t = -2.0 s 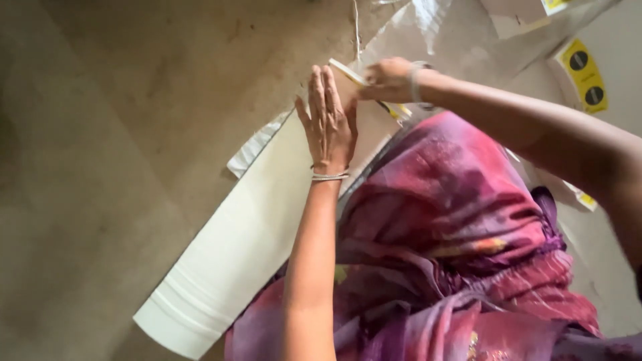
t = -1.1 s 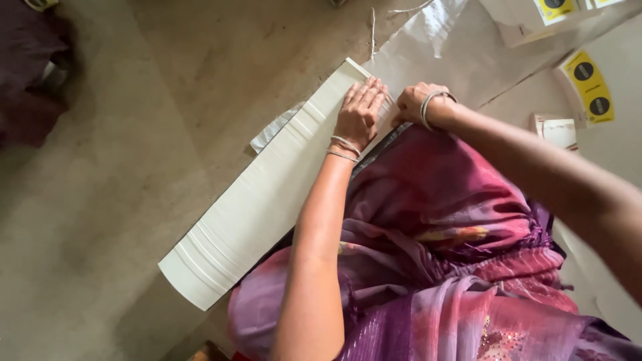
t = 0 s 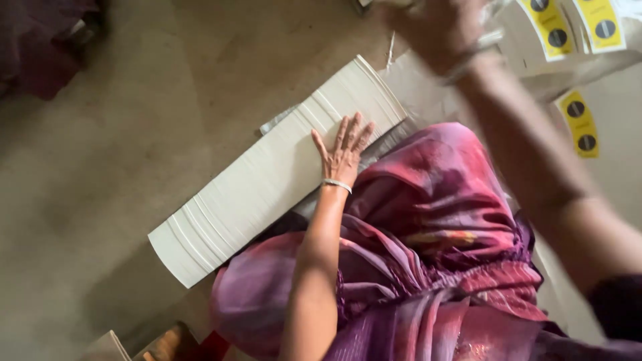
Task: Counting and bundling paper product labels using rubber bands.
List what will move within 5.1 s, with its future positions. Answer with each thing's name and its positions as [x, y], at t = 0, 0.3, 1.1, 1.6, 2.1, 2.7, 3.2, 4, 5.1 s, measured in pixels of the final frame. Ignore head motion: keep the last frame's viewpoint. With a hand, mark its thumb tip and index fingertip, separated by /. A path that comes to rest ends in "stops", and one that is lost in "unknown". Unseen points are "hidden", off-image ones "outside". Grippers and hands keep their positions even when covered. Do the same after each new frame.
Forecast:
rubber-banded bundle of paper labels: [441, 25] [356, 16] [488, 71] [488, 71] [488, 71] [488, 71] [488, 71] [488, 71] [457, 73]
left hand: [347, 148]/[371, 122] [353, 149]/[366, 120] [376, 60]/[364, 51] [364, 55]/[357, 62] [368, 64]/[359, 65] [352, 72]/[352, 58] [350, 77]/[357, 67] [360, 68]/[347, 57] [311, 205]/[326, 185]
right hand: [415, 51]/[423, 12] [341, 57]/[336, 24] [399, 140]/[403, 136] [376, 142]/[393, 116] [374, 141]/[399, 125] [395, 128]/[438, 98] [410, 120]/[395, 98] [373, 145]/[388, 111] [442, 88]/[477, 46]

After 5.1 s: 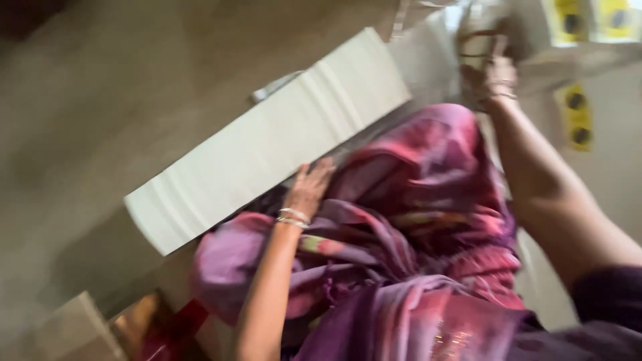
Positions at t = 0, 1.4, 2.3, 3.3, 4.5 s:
rubber-banded bundle of paper labels: [481, 55] [537, 168] [525, 158] [533, 161] [516, 172]
left hand: [313, 187]/[330, 166] [580, 143]/[564, 121] [584, 147]/[564, 97] [550, 157]/[525, 140] [537, 153]/[538, 163]
right hand: [463, 71]/[508, 26] [576, 163]/[571, 139] [533, 181]/[510, 169] [567, 182]/[547, 178] [528, 220]/[557, 198]

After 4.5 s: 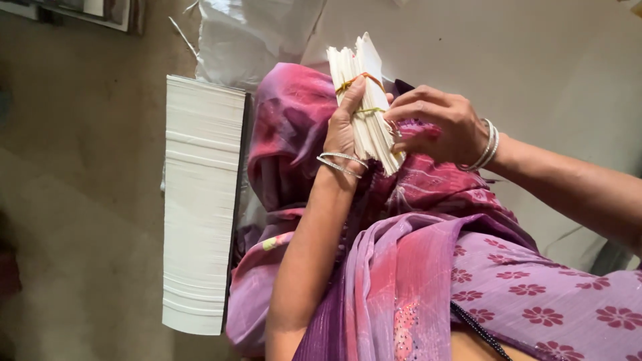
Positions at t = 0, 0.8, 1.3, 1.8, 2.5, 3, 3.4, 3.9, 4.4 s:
rubber-banded bundle of paper labels: [365, 105] [361, 106] [357, 101] [346, 100] [352, 83] [367, 134] [378, 135] [376, 150] [351, 145]
left hand: [358, 80]/[375, 79] [369, 85]/[371, 86] [361, 75]/[361, 76] [331, 80]/[351, 77] [364, 80]/[353, 77] [375, 149]/[366, 131] [312, 140]/[355, 117] [372, 151]/[355, 122] [364, 181]/[314, 147]
right hand: [394, 150]/[391, 115] [395, 142]/[402, 138] [394, 145]/[398, 142] [382, 157]/[403, 95] [397, 121]/[391, 118] [388, 58]/[369, 22] [374, 78]/[360, 66] [379, 77]/[369, 79] [379, 88]/[364, 85]

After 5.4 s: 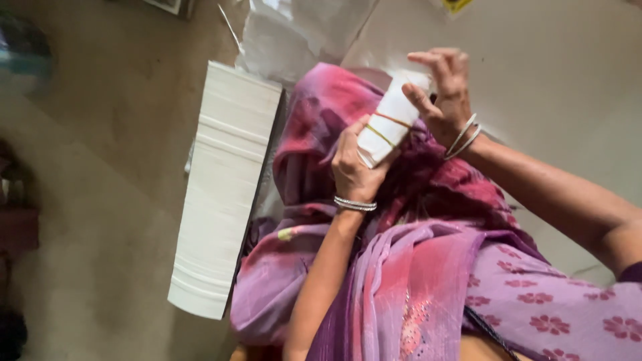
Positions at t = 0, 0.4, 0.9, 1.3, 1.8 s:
left hand: [399, 152]/[370, 121] [375, 146]/[368, 120] [391, 148]/[372, 131] [392, 149]/[369, 136] [373, 148]/[364, 152]
right hand: [406, 83]/[415, 58] [404, 115]/[406, 110] [406, 115]/[412, 113] [408, 116]/[411, 112] [400, 121]/[410, 114]

